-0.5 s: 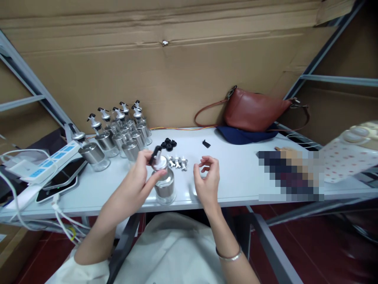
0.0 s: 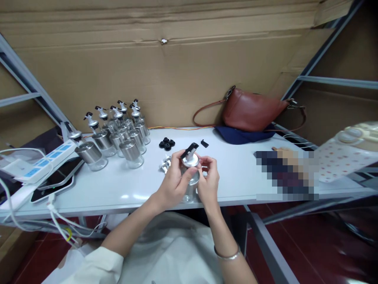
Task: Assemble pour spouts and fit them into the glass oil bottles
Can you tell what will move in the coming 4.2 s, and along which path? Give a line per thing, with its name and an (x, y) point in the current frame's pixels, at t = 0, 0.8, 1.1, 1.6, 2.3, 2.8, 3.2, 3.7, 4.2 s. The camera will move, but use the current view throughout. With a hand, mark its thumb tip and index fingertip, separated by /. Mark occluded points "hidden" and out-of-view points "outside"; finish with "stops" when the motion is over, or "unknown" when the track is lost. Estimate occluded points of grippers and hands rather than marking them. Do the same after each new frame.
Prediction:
glass oil bottle with steel sleeve: (190, 184) (190, 184) (189, 186) (191, 186) (191, 185) (181, 184) (109, 159) (110, 152) (112, 156)
silver and black pour spout: (190, 157) (190, 156) (190, 157) (193, 155) (191, 146) (216, 148) (203, 160) (200, 163) (197, 164)
left hand: (193, 167)/(191, 153) (189, 167)/(196, 156) (187, 166)/(193, 155) (188, 165)/(193, 161) (188, 164)/(194, 156) (172, 164)/(184, 157) (80, 135)/(92, 132) (96, 139)/(95, 134) (123, 148)/(111, 139)
right hand: (197, 162)/(199, 160) (192, 162)/(186, 155) (192, 162)/(184, 157) (196, 164)/(187, 157) (197, 148)/(186, 150) (231, 143)/(208, 144) (209, 156)/(198, 158) (204, 159)/(194, 161) (200, 163)/(193, 163)

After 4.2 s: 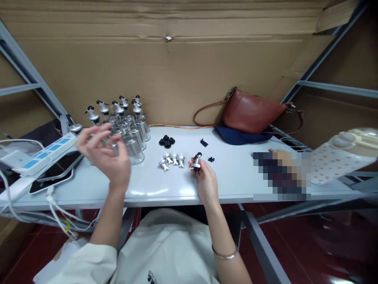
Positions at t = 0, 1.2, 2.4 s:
silver and black pour spout: (197, 163) (198, 167) (189, 175)
left hand: (126, 143)/(115, 133) (188, 171)/(191, 164) (191, 177)/(191, 172)
right hand: (200, 161)/(193, 161) (195, 164)/(199, 157) (191, 163)/(191, 169)

